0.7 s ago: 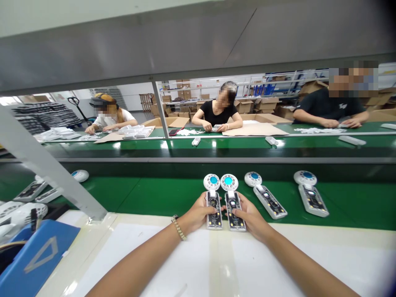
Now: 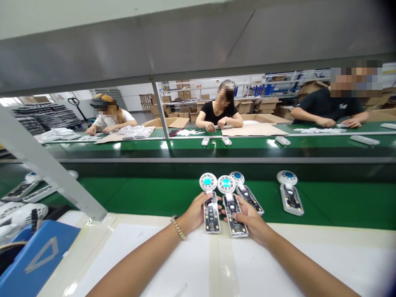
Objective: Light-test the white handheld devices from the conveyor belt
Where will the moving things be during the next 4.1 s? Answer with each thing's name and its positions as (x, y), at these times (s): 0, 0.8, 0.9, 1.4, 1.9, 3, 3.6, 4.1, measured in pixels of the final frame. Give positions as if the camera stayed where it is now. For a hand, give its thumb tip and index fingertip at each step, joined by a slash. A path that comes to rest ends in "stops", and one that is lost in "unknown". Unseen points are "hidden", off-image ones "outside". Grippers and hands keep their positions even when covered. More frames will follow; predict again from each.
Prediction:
white handheld device with round blue-centered head: (210, 204) (192, 196) (191, 195) (176, 186) (134, 186) stops
white handheld device with round blue-centered head: (233, 207) (273, 209) (286, 201) (278, 192) (268, 191) stops
white handheld device with round blue-centered head: (247, 194) (247, 194) (247, 194) (247, 194) (200, 193) (204, 198) (213, 204) (215, 205)
white handheld device with round blue-centered head: (290, 193) (290, 193) (290, 193) (290, 193) (243, 191) (272, 185) (248, 206) (242, 209)
right hand: (232, 214)/(228, 195) (282, 181)/(263, 195) (299, 178)/(276, 190) (273, 186)/(287, 177) (238, 200)/(244, 185) (270, 184)/(266, 183) (243, 202)/(239, 203) (238, 208)/(234, 203)

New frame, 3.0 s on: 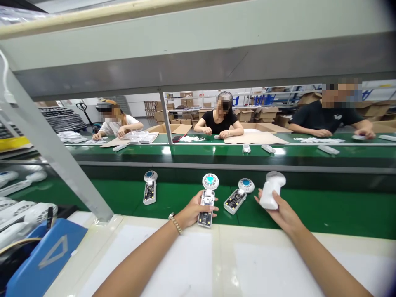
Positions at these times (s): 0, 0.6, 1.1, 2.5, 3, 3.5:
white handheld device with round blue-centered head: (207, 201) (217, 207) stops
white handheld device with round blue-centered head: (271, 191) (253, 206) stops
left hand: (215, 208)/(211, 195) (222, 210)/(217, 200) (224, 216)/(219, 202) (223, 215)/(218, 202) (224, 218)/(219, 202) (224, 218)/(219, 202)
right hand: (270, 190)/(267, 190) (244, 207)/(240, 208) (239, 212)/(236, 208) (240, 212)/(236, 206) (241, 217)/(238, 204) (241, 218)/(238, 204)

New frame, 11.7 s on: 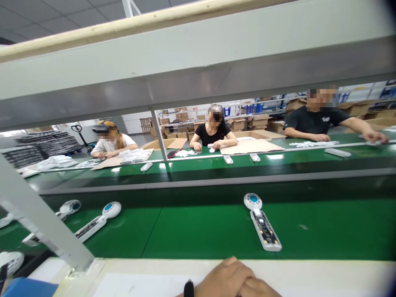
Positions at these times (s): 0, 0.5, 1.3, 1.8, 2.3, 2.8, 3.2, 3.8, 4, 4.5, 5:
white handheld device with round blue-centered head: (262, 223) (262, 223) (225, 223) (215, 222) (207, 221) (249, 250) (241, 263) (236, 268) stops
left hand: (251, 296)/(253, 287) outside/(253, 286) (235, 279)/(234, 237) (237, 267)/(227, 238) (213, 238)/(215, 226) outside/(247, 254) (230, 254)/(228, 228) (231, 248)/(233, 234) stops

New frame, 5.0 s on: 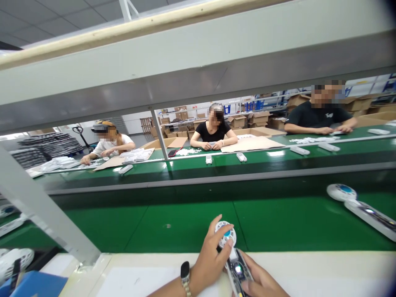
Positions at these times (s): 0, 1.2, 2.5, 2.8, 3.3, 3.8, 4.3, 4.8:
white handheld device with round blue-centered head: (235, 262) (234, 261) (216, 215) (174, 220) stops
white handheld device with round blue-centered head: (362, 210) (362, 210) (362, 210) (278, 216) (263, 218) (254, 221) (231, 246) (239, 258)
right hand: (242, 281)/(226, 249) (246, 284)/(226, 249) (253, 241)/(244, 235) (272, 227)/(265, 215) (266, 231)/(260, 223) (260, 235)/(260, 211) (246, 270)/(242, 235) (244, 261)/(232, 254)

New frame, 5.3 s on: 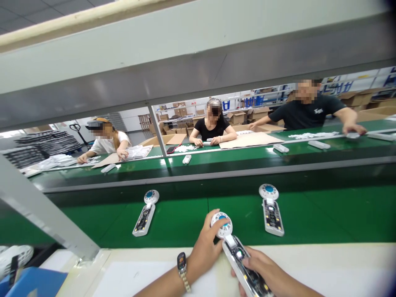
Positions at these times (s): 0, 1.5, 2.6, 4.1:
white handheld device with round blue-centered head: (238, 255) (237, 255) (238, 256) (245, 198)
white handheld device with round blue-centered head: (272, 211) (272, 211) (272, 211) (243, 243)
left hand: (224, 237)/(229, 222) (223, 237)/(230, 223) (222, 237)/(229, 219) (237, 271)/(244, 240)
right hand: (240, 255)/(232, 254) (245, 272)/(229, 252) (244, 268)/(233, 258) (246, 238)/(237, 228)

